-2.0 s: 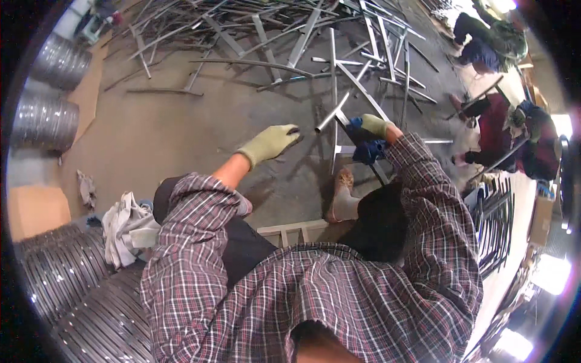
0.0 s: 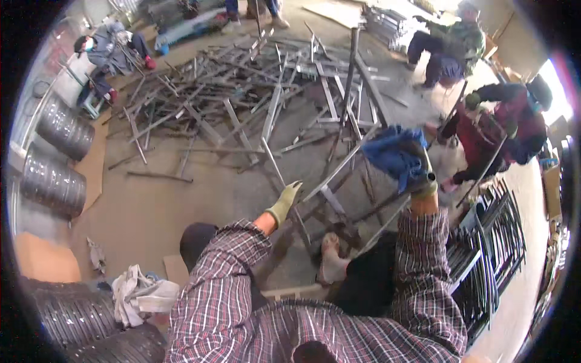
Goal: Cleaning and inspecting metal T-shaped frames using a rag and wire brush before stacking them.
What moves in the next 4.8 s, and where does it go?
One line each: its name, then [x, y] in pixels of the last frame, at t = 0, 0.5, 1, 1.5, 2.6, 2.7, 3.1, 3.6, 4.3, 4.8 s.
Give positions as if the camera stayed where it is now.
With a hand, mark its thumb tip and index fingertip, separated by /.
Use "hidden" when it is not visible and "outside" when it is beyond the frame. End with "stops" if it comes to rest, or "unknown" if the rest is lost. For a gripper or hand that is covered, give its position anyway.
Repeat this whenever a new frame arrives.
H-shaped gray metal tube frame: [374, 95] [269, 149] [233, 171] [202, 157] [222, 156] [234, 147] [230, 145] [234, 142] stops
blue rag: [392, 156] [375, 194] [330, 123] [298, 165] [287, 169] [297, 164] [293, 160] [297, 159] [296, 157] [297, 162]
left hand: [300, 183]/[302, 179] [199, 140]/[175, 120] [143, 187]/[141, 181] [125, 192]/[130, 203] [155, 185]/[153, 180] [162, 174]/[161, 169] [160, 172]/[157, 164] stops
right hand: [391, 137]/[382, 128] [355, 200]/[335, 190] [338, 104]/[327, 96] [294, 161]/[286, 148] [276, 154]/[274, 155] [287, 151]/[285, 150] [284, 144]/[283, 152] [286, 150]/[289, 150] stops

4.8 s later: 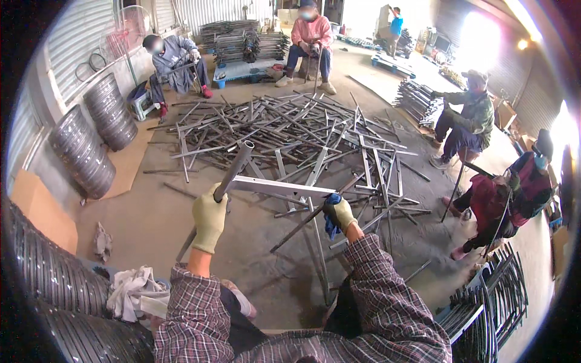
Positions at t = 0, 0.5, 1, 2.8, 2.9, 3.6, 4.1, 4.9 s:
H-shaped gray metal tube frame: [283, 188] [293, 181] [280, 182] [237, 143] [239, 145] [259, 177] [286, 186] [287, 189]
blue rag: [331, 214] [342, 210] [333, 213] [324, 132] [326, 135] [324, 209] [335, 228] [336, 229]
left hand: [224, 192]/[222, 183] [234, 184]/[233, 175] [219, 185]/[217, 174] [200, 185]/[204, 188] [200, 186]/[204, 188] [192, 180]/[187, 170] [224, 174]/[221, 160] [223, 173]/[222, 154]
right hand: [326, 201]/[325, 203] [337, 202]/[336, 201] [329, 201]/[328, 202] [313, 115]/[317, 109] [315, 115]/[320, 108] [325, 197]/[325, 193] [337, 212]/[336, 213] [334, 216]/[335, 215]

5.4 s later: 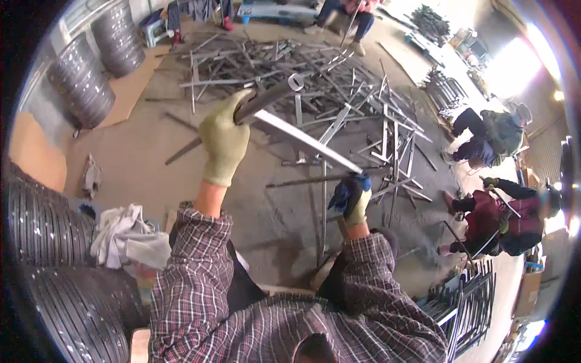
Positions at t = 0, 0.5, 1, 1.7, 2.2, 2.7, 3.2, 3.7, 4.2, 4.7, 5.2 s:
H-shaped gray metal tube frame: [309, 142] [285, 112] [296, 88] [290, 90] [288, 111] [328, 148] [318, 156] [328, 158] [326, 169] stops
blue rag: [348, 192] [382, 161] [409, 111] [402, 110] [382, 156] [350, 198] [342, 196] [342, 198] [338, 203] [343, 204] [343, 207]
left hand: [248, 108]/[253, 89] [197, 117]/[198, 109] [211, 113]/[216, 110] [212, 113]/[215, 107] [205, 109]/[201, 97] [282, 126]/[282, 102] [266, 146]/[262, 130] [285, 140]/[287, 128] [286, 151]/[289, 142] [286, 149]/[291, 136] [284, 148]/[288, 136]
right hand: [358, 177]/[355, 181] [389, 131]/[379, 139] [402, 87]/[400, 84] [397, 82]/[394, 83] [393, 134]/[384, 138] [351, 184]/[352, 187] [352, 181]/[352, 183] [352, 183]/[349, 187] [350, 186]/[348, 193] [352, 188]/[351, 193] [354, 191]/[353, 196]

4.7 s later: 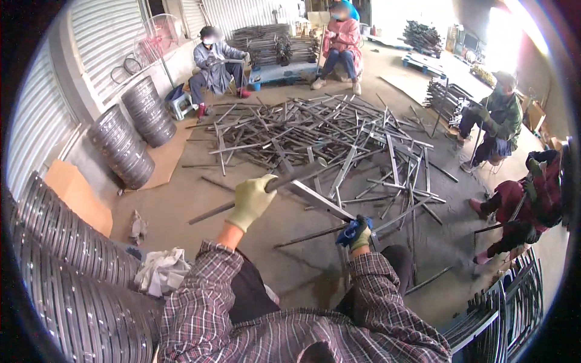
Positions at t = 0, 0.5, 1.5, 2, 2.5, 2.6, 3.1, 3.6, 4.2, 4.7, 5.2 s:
H-shaped gray metal tube frame: [321, 200] [320, 201] [313, 203] [310, 182] [275, 170] [296, 163] [291, 169] [321, 207] [319, 191] [310, 190] [285, 195]
blue rag: [352, 231] [353, 234] [346, 232] [376, 204] [364, 160] [383, 135] [382, 167] [359, 239] [385, 218] [393, 178] [373, 215]
left hand: [275, 187]/[277, 178] [275, 187]/[276, 178] [272, 186]/[274, 171] [240, 181]/[238, 170] [215, 187]/[220, 182] [228, 186]/[233, 180] [223, 180]/[224, 169] [281, 185]/[286, 170] [256, 179]/[261, 166] [252, 212]/[250, 199] [221, 192]/[219, 178]
right hand: [358, 216]/[358, 221] [359, 218]/[359, 222] [356, 214]/[354, 220] [373, 187]/[370, 186] [354, 127]/[353, 125] [369, 116]/[366, 123] [380, 143]/[377, 149] [370, 221]/[367, 228] [395, 202]/[389, 209] [393, 156]/[392, 146] [382, 203]/[370, 195]

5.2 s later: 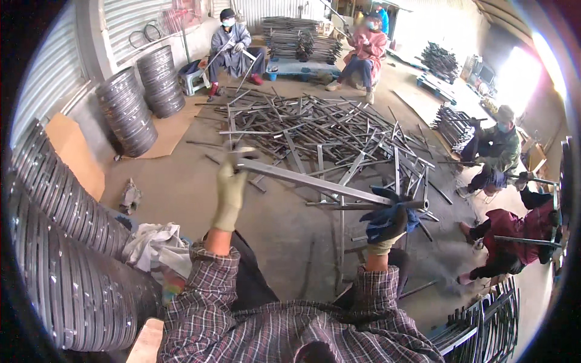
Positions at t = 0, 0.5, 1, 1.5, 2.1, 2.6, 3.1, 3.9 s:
H-shaped gray metal tube frame: [316, 183] [337, 229] [365, 242] [343, 253] [348, 243] [344, 238] [342, 233] [337, 230]
blue rag: [390, 218] [362, 248] [382, 240] [369, 247] [352, 255] [352, 249] [369, 245] [365, 245]
left hand: [250, 168]/[252, 154] [311, 222]/[321, 213] [349, 253]/[359, 250] [342, 254]/[350, 245] [361, 246]/[365, 239] [348, 232]/[360, 229] [314, 230]/[326, 224] [308, 223]/[318, 218]
right hand: [401, 208]/[390, 199] [383, 231]/[376, 231] [412, 223]/[406, 219] [396, 226]/[390, 224] [379, 233]/[371, 231] [370, 234]/[362, 233] [381, 230]/[378, 235] [376, 232]/[372, 239]

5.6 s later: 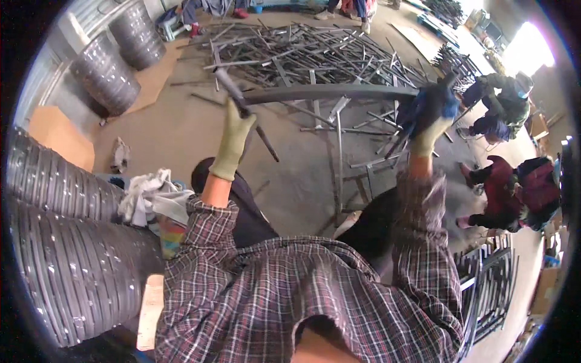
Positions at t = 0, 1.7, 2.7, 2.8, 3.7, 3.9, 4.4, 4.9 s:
H-shaped gray metal tube frame: [331, 92] [330, 87] [306, 136] stops
blue rag: [425, 111] [418, 130] [365, 164] stops
left hand: [250, 111]/[238, 87] [214, 80]/[224, 90] [218, 105]/[240, 112] [219, 103]/[242, 110] stops
right hand: [430, 89]/[425, 94] [432, 116]/[423, 111] [378, 150]/[376, 149] [378, 150]/[377, 149] [381, 146]/[374, 147] [383, 147]/[377, 149] [380, 148]/[376, 146] [379, 149]/[376, 151]

